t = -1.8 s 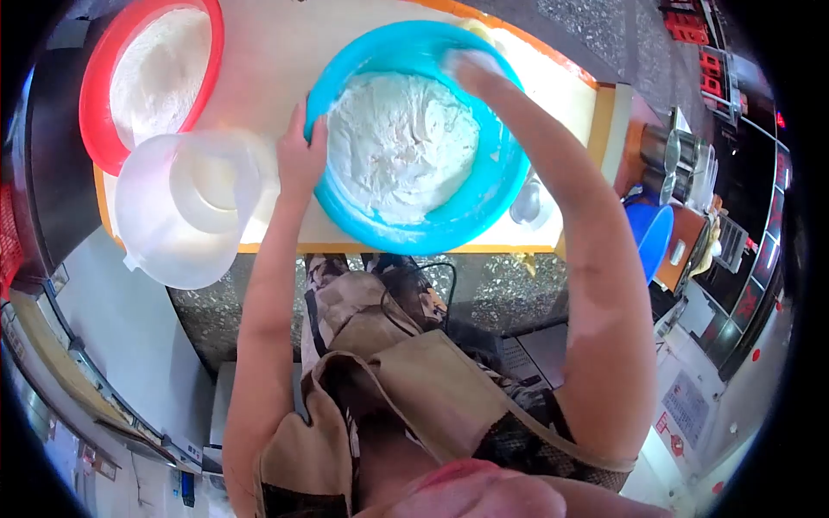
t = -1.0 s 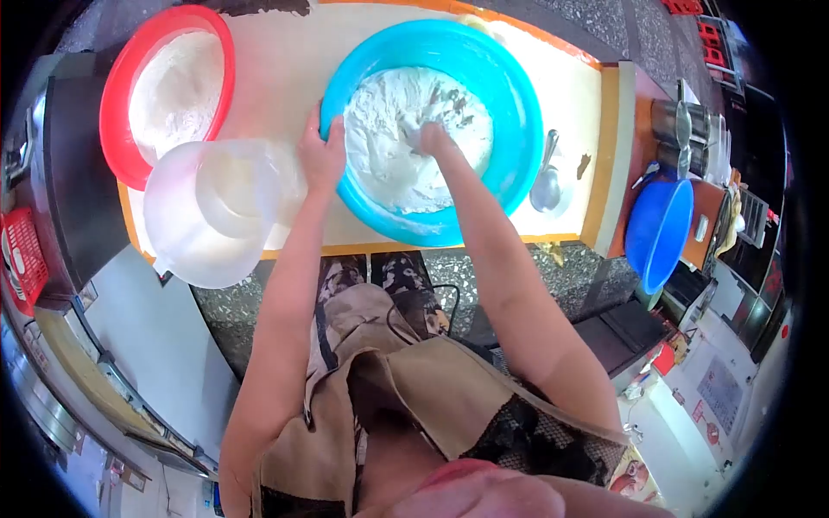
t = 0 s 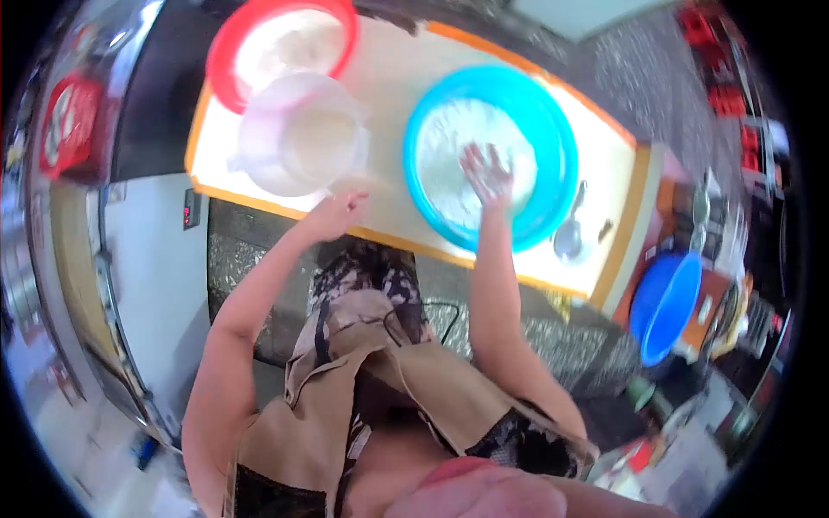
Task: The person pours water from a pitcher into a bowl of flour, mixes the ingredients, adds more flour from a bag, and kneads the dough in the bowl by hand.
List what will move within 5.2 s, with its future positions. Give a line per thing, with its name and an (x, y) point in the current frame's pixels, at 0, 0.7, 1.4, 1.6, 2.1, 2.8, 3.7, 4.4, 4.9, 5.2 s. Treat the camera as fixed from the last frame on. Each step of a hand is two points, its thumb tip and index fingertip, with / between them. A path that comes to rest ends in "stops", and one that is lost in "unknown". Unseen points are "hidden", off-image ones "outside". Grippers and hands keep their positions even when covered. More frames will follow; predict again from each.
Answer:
left hand: (363, 208)/(363, 191) (170, 240)/(176, 227) (45, 171)/(48, 160) (37, 141)/(40, 131) (72, 36)/(74, 35) unknown
right hand: (512, 156)/(491, 145) (526, 92)/(516, 93) unknown

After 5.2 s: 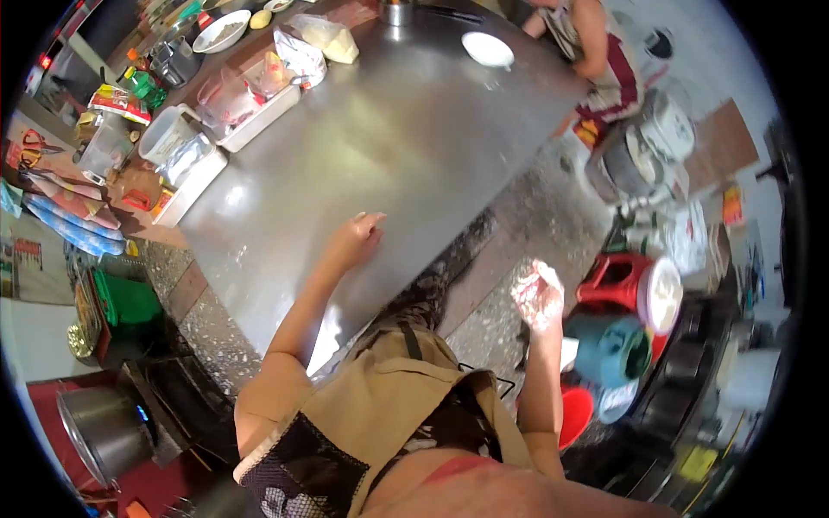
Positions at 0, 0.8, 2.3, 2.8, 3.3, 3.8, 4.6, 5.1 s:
white printed flour bag: (299, 58) (308, 38) (419, 66) (343, 97) (268, 63) outside (285, 70) (275, 66)
left hand: (379, 231)/(380, 218) (298, 39)/(291, 45) (383, 99)/(382, 109) (333, 161)/(342, 163) (309, 163)/(326, 137) (283, 117)/(295, 100) (273, 131)/(235, 137) (273, 95)/(211, 108)
right hand: (543, 266)/(538, 268) (511, 111)/(508, 110) (436, 80)/(433, 75) (374, 129)/(369, 118) (328, 45)/(333, 48) outside (337, 50)/(316, 59) (324, 63)/(314, 70)

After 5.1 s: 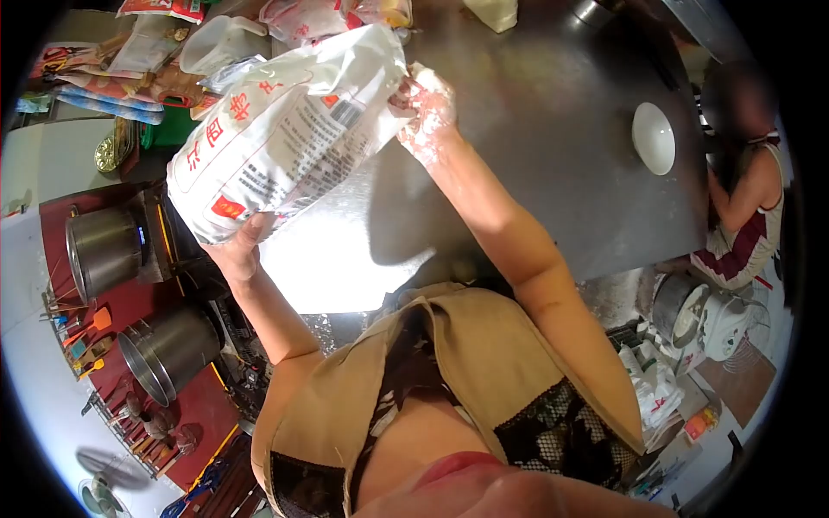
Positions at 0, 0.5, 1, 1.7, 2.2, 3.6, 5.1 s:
white printed flour bag: (288, 132) (298, 120) (288, 120) (295, 119) (289, 113) (297, 109) (220, 292)
left hand: (263, 215)/(201, 162) (263, 203)/(206, 156) (245, 198)/(203, 159) (257, 185)/(205, 148) (253, 180)/(202, 146) (249, 167)/(208, 134) (225, 330)/(224, 301)
right hand: (415, 70)/(396, 72) (423, 68)/(403, 69) (428, 64)/(405, 64) (418, 65)/(393, 62) (419, 67)/(398, 62) (423, 70)/(404, 70) (224, 181)/(214, 193)

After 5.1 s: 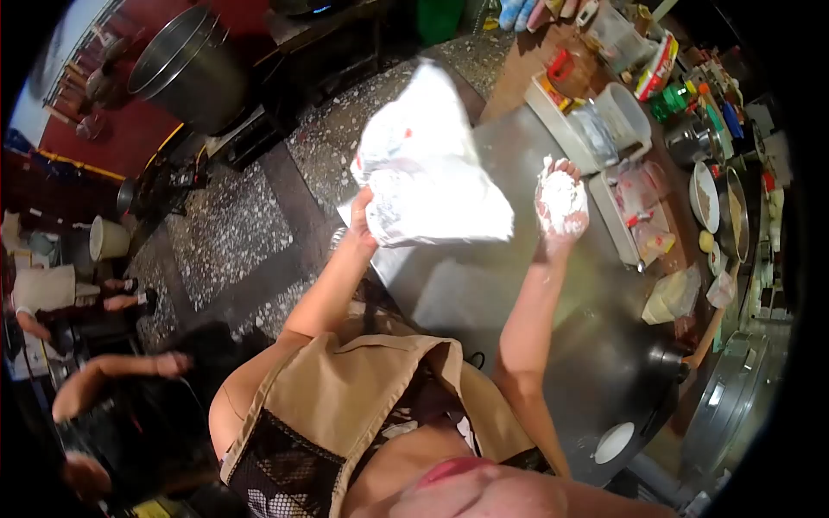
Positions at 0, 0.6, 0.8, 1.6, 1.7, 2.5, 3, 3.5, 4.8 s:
white printed flour bag: (427, 168) (293, 35) (321, 8) outside outside outside hidden hidden (719, 107)
left hand: (372, 183)/(404, 170) (266, 38)/(288, 37) (297, 10)/(316, 8) outside outside outside unknown
right hand: (586, 184)/(583, 179) (451, 6)/(444, 2) outside outside outside (695, 62)/(695, 57) (720, 104)/(720, 101) (712, 122)/(711, 123) (716, 120)/(716, 122)

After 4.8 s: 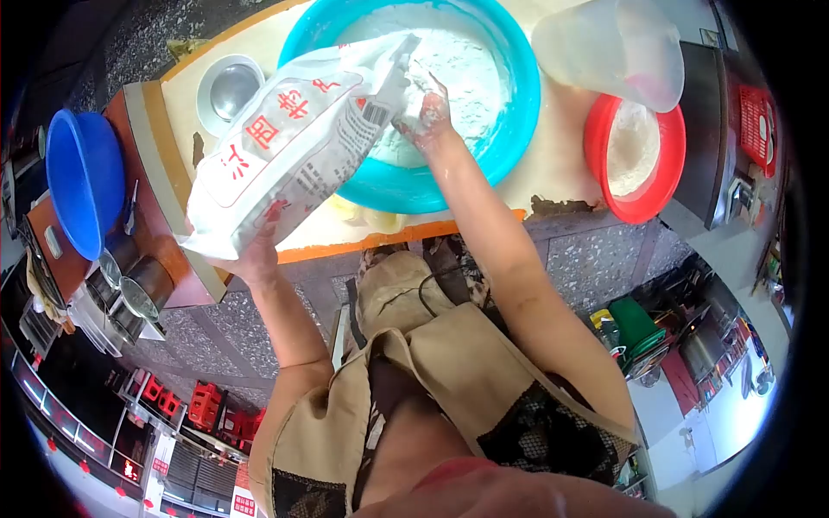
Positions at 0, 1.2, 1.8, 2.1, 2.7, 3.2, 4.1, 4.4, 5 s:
turquoise mixing bowl: (417, 91) (417, 91) (417, 91) (417, 91) (417, 91) (417, 91) (400, 95) (427, 107) (434, 105)
white dough: (440, 88) (440, 88) (440, 88) (440, 88) (440, 88) (440, 88) (395, 97) (421, 110) (430, 111)
white printed flour bag: (295, 140) (234, 245) (198, 219) (195, 204) (193, 234) (182, 229) (186, 215) stops
left hand: (267, 200)/(211, 182) (251, 232)/(249, 220) (231, 234)/(221, 208) (224, 218)/(214, 194) (219, 229)/(208, 216) (212, 214)/(200, 200) (312, 157)/(314, 150) (372, 203)/(369, 194) (327, 97)/(315, 92)
right hand: (421, 69)/(394, 62) (436, 81)/(425, 82) (414, 72)/(394, 70) (409, 63)/(391, 61) (388, 61)/(359, 62) (382, 54)/(355, 56) (389, 71)/(384, 66) (483, 76)/(478, 64) (466, 52)/(468, 51)

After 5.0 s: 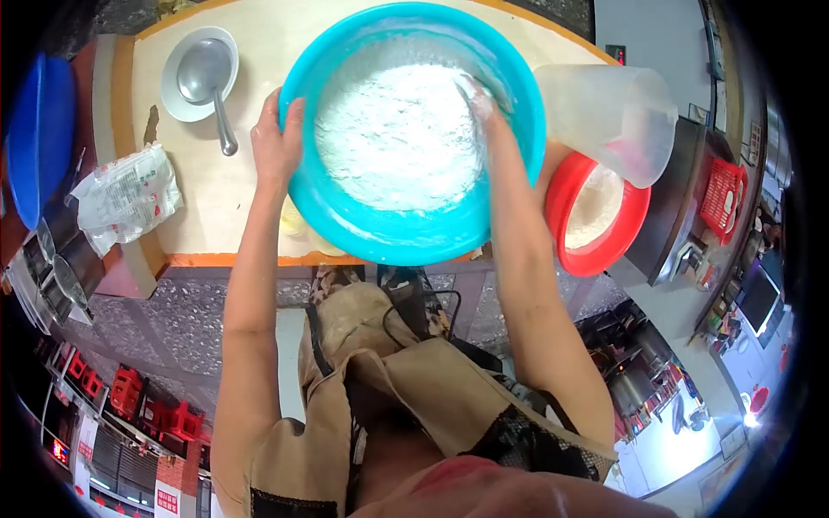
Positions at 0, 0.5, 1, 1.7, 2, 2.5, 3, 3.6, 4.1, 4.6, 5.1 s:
turquoise mixing bowl: (412, 133) (409, 136) (412, 149) (416, 154) (414, 154) (423, 167) (420, 169) (418, 170) (424, 144) (422, 155) (434, 148)
white dough: (402, 135) (406, 137) (405, 159) (409, 160) (411, 153) (409, 168) (413, 183) (416, 172) (419, 155) (417, 162) (421, 156)
left hand: (301, 101)/(289, 90) (299, 102)/(290, 97) (302, 179)/(294, 168) (306, 104)/(299, 95) (300, 133)/(296, 127) (317, 102)/(315, 91) (318, 101)/(314, 96) (298, 154)/(296, 161) (317, 88)/(305, 94) (310, 173)/(299, 171) (333, 118)/(317, 102)
right hand: (457, 82)/(457, 80) (380, 151)/(380, 131) (446, 166)/(468, 131) (362, 174)/(361, 146) (362, 145)/(361, 122) (471, 127)/(477, 134) (353, 202)/(362, 169) (465, 165)/(492, 139) (376, 170)/(383, 126) (390, 190)/(402, 152) (400, 110)/(404, 94)

